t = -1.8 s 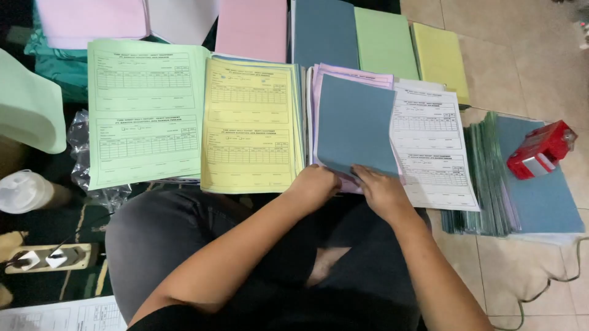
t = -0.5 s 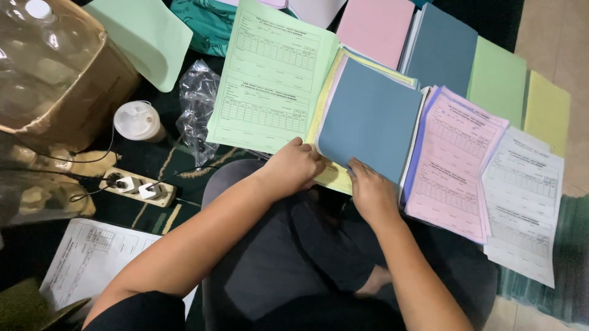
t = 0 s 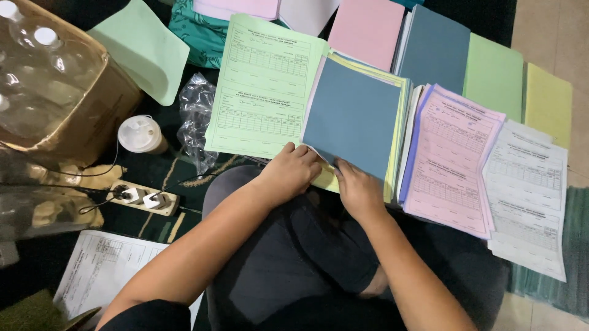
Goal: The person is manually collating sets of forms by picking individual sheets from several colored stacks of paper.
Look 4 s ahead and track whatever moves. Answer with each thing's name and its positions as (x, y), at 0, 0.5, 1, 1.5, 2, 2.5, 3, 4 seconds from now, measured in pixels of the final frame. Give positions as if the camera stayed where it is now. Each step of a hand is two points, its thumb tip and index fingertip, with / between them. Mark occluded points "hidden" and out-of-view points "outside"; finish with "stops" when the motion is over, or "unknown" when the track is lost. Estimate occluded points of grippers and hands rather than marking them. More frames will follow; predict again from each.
bundle of collated forms with blue cover sheet: (353, 120) (354, 117) (348, 122) (349, 122) (358, 128) (276, 47) (279, 83) (576, 232)
left hand: (309, 180)/(312, 167) (309, 178)/(306, 170) (308, 171)/(302, 180) (311, 185)/(311, 176) (314, 156)/(314, 151) (238, 154)/(236, 144) (231, 140)/(234, 135) (490, 289)/(487, 276)
right hand: (335, 170)/(337, 160) (335, 172)/(335, 163) (334, 189)/(333, 168) (338, 191)/(336, 170) (355, 179)/(359, 169) (290, 106)/(282, 103) (250, 150)/(265, 130) (563, 287)/(554, 268)

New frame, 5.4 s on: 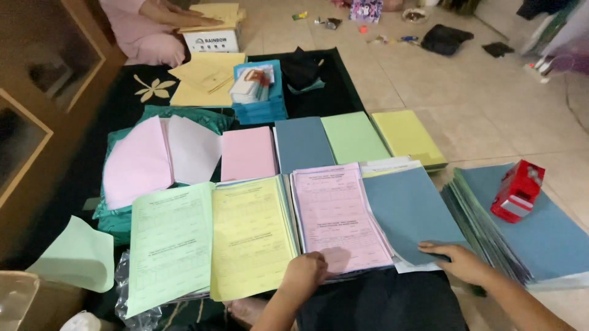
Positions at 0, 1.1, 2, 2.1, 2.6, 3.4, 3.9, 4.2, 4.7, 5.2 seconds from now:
bundle of collated forms with blue cover sheet: (410, 213) (343, 205) (312, 204) (269, 199) (238, 239) (166, 237) (178, 235) (327, 174) (407, 198) (411, 201)
left hand: (328, 274)/(320, 274) (308, 280)/(310, 286) (227, 315)/(221, 297) (223, 310)/(223, 313) (218, 307)/(218, 313) (151, 314)/(151, 312) (139, 289)/(145, 285) (320, 305)/(321, 288) (412, 276)/(402, 274) (414, 253)/(412, 257)
right hand: (441, 264)/(420, 250) (358, 253)/(341, 243) (346, 231)/(344, 224) (311, 237)/(293, 226) (251, 293)/(243, 280) (180, 272)/(178, 270) (190, 270)/(195, 270) (365, 186)/(365, 187) (439, 242)/(416, 229) (426, 263)/(421, 251)

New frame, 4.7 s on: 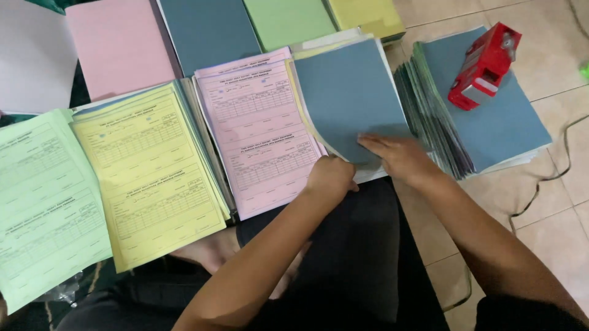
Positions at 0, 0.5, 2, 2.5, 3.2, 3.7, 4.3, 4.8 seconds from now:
bundle of collated forms with blue cover sheet: (352, 99) (356, 103) (256, 134) (257, 129) (144, 180) (158, 168) (170, 175) (170, 172)
left hand: (352, 184)/(342, 183) (356, 169)/(354, 173) (261, 214)/(256, 209) (230, 213)/(225, 211) (148, 268)/(145, 264) (141, 258)/(125, 247) (145, 257)/(140, 253) (150, 250)/(133, 243)
right hand: (383, 150)/(360, 137) (367, 172)/(363, 157) (288, 187)/(280, 176) (295, 178)/(299, 172) (197, 224)/(181, 218) (189, 221)/(199, 212) (189, 231)/(194, 218) (186, 229)/(191, 215)

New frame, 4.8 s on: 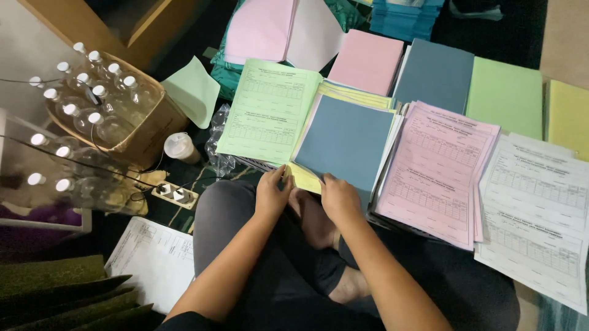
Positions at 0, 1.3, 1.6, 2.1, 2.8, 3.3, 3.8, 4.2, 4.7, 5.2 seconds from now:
bundle of collated forms with blue cover sheet: (344, 143) (341, 142) (340, 142) (340, 142) (342, 139) (339, 139) (331, 103) (268, 99) (277, 108) outside
left hand: (290, 178)/(284, 166) (288, 177)/(282, 169) (288, 184)/(285, 169) (282, 182)/(289, 172) (295, 176)/(295, 173) (299, 173)/(295, 174) (238, 163)/(236, 147) (239, 152)/(237, 152) (277, 146)/(282, 138) (496, 263)/(490, 258)
right hand: (321, 183)/(326, 180) (321, 181)/(328, 178) (322, 181)/(327, 177) (322, 182)/(328, 177) (325, 180)/(330, 177) (325, 182)/(331, 181) (350, 137)/(350, 129) (267, 138)/(265, 139) (302, 109)/(303, 124) outside

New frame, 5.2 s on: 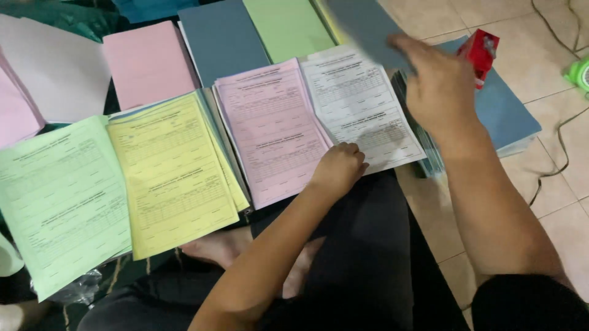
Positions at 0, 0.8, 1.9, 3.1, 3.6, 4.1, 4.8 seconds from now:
bundle of collated forms with blue cover sheet: (368, 28) (375, 104) (274, 132) (303, 126) (307, 129) stops
left hand: (363, 165)/(358, 164) (363, 174)/(356, 171) (284, 186)/(279, 195) (276, 195)/(262, 184) (277, 197)/(265, 188) (298, 202)/(298, 199) (302, 205)/(300, 199)
right hand: (420, 77)/(396, 38) (397, 153)/(388, 153) (302, 195)/(291, 171) (317, 176)/(310, 169) (319, 178)/(314, 170) (322, 179)/(316, 169) (325, 179)/(319, 168)

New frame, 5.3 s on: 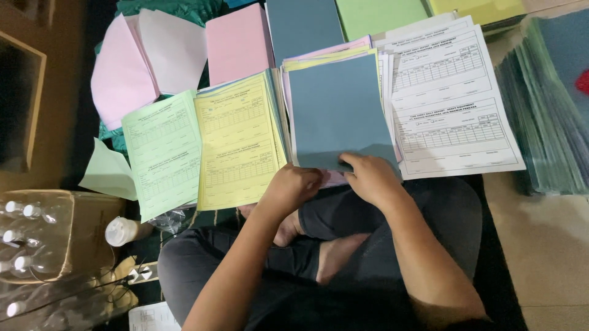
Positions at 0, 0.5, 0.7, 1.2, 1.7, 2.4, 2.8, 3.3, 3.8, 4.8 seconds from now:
bundle of collated forms with blue cover sheet: (339, 112) (333, 108) (326, 108) (333, 99) (219, 113) (350, 82) (477, 21) (352, 20) (232, 134) (244, 128)
loose pink printed form: hidden hidden hidden hidden (277, 92) (261, 119) (309, 109) (296, 118) stops
left hand: (317, 184)/(316, 183) (211, 168)/(190, 162) (218, 190)/(215, 188) (224, 201)/(219, 192) (232, 209)/(226, 198) (283, 164)/(287, 148) (342, 168)/(342, 161) (234, 208)/(228, 198) (232, 212)/(213, 191) (224, 197)/(230, 196)
right hand: (349, 173)/(345, 157) (354, 168)/(343, 152) (344, 162)/(351, 147) (366, 143)/(377, 141) (257, 155)/(245, 147) (395, 102)/(402, 96) (529, 89)/(535, 85) (401, 71)/(404, 76) (254, 176)/(260, 171) (268, 170)/(279, 164)

